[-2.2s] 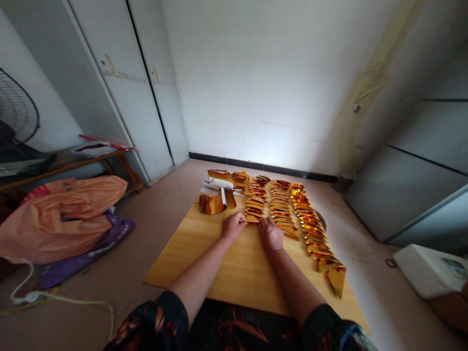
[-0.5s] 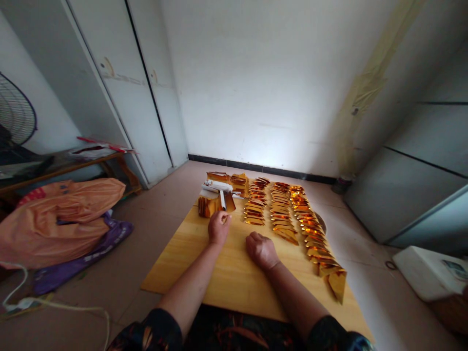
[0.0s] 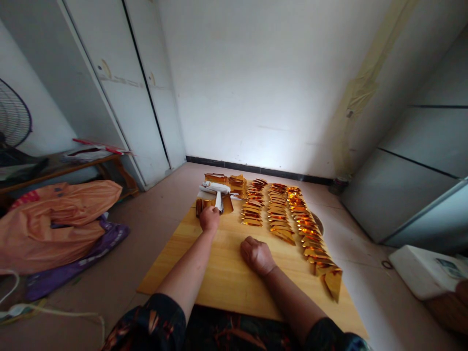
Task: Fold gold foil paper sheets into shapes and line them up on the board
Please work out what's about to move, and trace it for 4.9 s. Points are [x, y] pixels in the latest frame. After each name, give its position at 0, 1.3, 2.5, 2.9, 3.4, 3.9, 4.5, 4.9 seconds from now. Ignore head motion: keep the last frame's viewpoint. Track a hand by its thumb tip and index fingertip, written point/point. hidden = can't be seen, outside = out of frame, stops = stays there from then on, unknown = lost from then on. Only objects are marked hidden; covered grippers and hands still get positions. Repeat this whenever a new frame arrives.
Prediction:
gold foil sheet with white back: [208, 205] [211, 201] [239, 247] [241, 255] [245, 259] [244, 246] stops
left hand: [216, 208]/[218, 211] [212, 205]/[212, 210] [248, 261]/[243, 268] [220, 262]/[221, 257] [228, 260]/[241, 254] [236, 248]/[237, 249] [235, 242]/[233, 228] [236, 247]/[239, 233]
right hand: [244, 247]/[244, 251] [244, 246]/[244, 250] [248, 243]/[256, 228] [253, 251]/[253, 232] [260, 254]/[257, 242] [254, 247]/[251, 248] [255, 243]/[254, 234] [255, 243]/[253, 236]

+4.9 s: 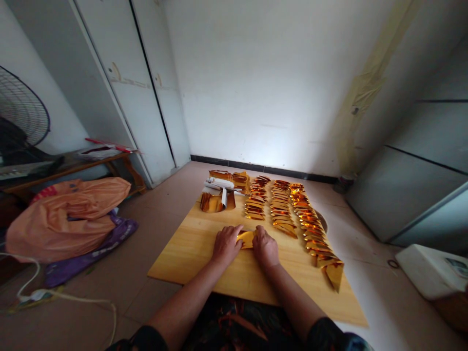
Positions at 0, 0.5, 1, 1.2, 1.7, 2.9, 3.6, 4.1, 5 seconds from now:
left hand: [239, 241]/[243, 228] [239, 240]/[242, 227] [239, 239]/[243, 229] [242, 240]/[245, 240] [242, 244]/[247, 236] [237, 247]/[246, 236] [242, 252]/[245, 238] stops
right hand: [258, 237]/[256, 230] [258, 237]/[256, 237] [256, 238]/[255, 238] [256, 237]/[255, 240] [249, 245]/[251, 247] [260, 253]/[252, 245] [256, 248]/[252, 250] stops

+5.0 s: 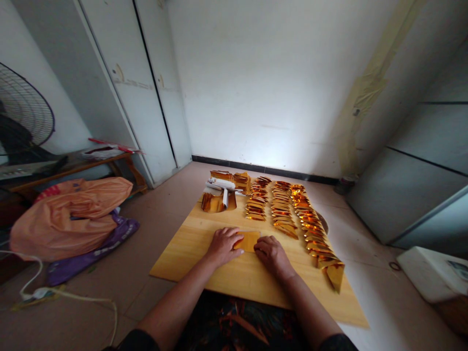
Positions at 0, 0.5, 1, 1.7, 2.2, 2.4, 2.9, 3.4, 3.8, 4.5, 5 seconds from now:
left hand: [242, 252]/[244, 238] [242, 254]/[243, 237] [238, 241]/[240, 243] [238, 234]/[240, 228] [240, 234]/[241, 235] [239, 235]/[242, 237] [242, 237]/[241, 236] [239, 238]/[241, 236] [232, 238]/[241, 237] [235, 239]/[239, 232] [235, 239]/[239, 239]
right hand: [257, 249]/[253, 250] [256, 246]/[254, 250] [256, 245]/[256, 248] [259, 233]/[258, 235] [258, 234]/[257, 233] [257, 235]/[255, 236] [250, 238]/[255, 236] [260, 239]/[257, 236] [264, 237]/[258, 230] [262, 238]/[259, 237] [263, 239]/[259, 236]

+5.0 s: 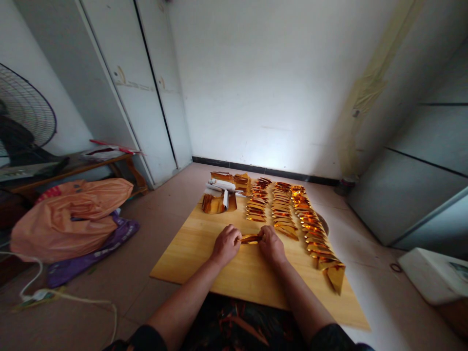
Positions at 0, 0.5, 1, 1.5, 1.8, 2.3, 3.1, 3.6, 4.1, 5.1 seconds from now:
left hand: [235, 240]/[240, 241] [239, 247]/[243, 247] [240, 244]/[243, 247] [237, 241]/[238, 245] [237, 242]/[236, 243] [238, 240]/[236, 242] [236, 243]/[238, 243] [239, 243]/[237, 244] [238, 245]/[236, 244] [247, 237]/[244, 239]
right hand: [263, 240]/[259, 237] [263, 246]/[257, 248] [260, 242]/[259, 246] [257, 239]/[260, 242] [257, 240]/[259, 241] [257, 237]/[261, 236] [256, 237]/[254, 240] [248, 244]/[254, 240] [257, 244]/[256, 243] [268, 247]/[264, 242]

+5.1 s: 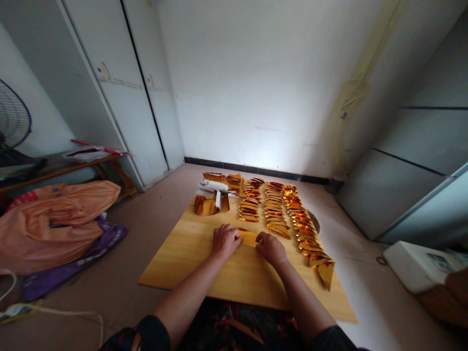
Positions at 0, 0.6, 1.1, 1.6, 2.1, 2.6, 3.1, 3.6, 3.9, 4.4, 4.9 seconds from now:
left hand: [241, 238]/[237, 240] [239, 241]/[237, 241] [239, 243]/[241, 242] [240, 238]/[239, 239] [240, 239]/[241, 218] [232, 237]/[237, 236] [230, 243]/[239, 240] [232, 248]/[237, 245] [229, 246]/[236, 242] [230, 237]/[237, 225] [226, 238]/[236, 236]
right hand: [261, 247]/[258, 242] [266, 239]/[262, 233] [260, 243]/[255, 243] [253, 235]/[253, 239] [252, 237]/[254, 219] [259, 241]/[253, 237] [257, 247]/[253, 243] [245, 248]/[250, 245] [249, 253]/[248, 237] [252, 240]/[249, 235] [256, 238]/[251, 240]

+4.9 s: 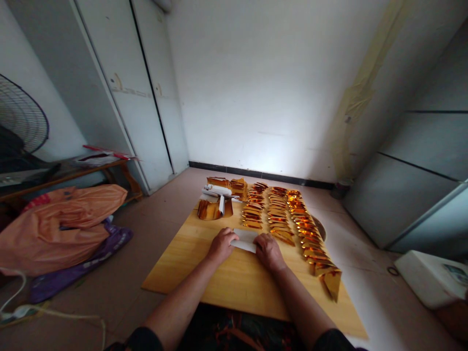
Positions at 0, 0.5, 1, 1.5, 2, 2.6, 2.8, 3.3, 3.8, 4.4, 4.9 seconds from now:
gold foil sheet with white back: [245, 241] [245, 243] [245, 244] [244, 245] [247, 246] [244, 246] [245, 245] [245, 248] stops
left hand: [229, 244]/[239, 242] [230, 244]/[240, 245] [232, 248]/[238, 249] [237, 245]/[236, 247] [238, 245]/[236, 249] [237, 244]/[242, 225] [237, 244]/[243, 228] [238, 244]/[240, 243] [237, 247]/[240, 248] [236, 257]/[242, 248] [238, 257]/[240, 252]
right hand: [259, 245]/[254, 246] [258, 246]/[255, 251] [257, 243]/[254, 249] [245, 242]/[251, 241] [260, 244]/[256, 235] [255, 243]/[253, 234] [257, 242]/[254, 234] [253, 243]/[250, 245] [253, 252]/[250, 251] [254, 262]/[250, 255] [251, 257]/[248, 255]

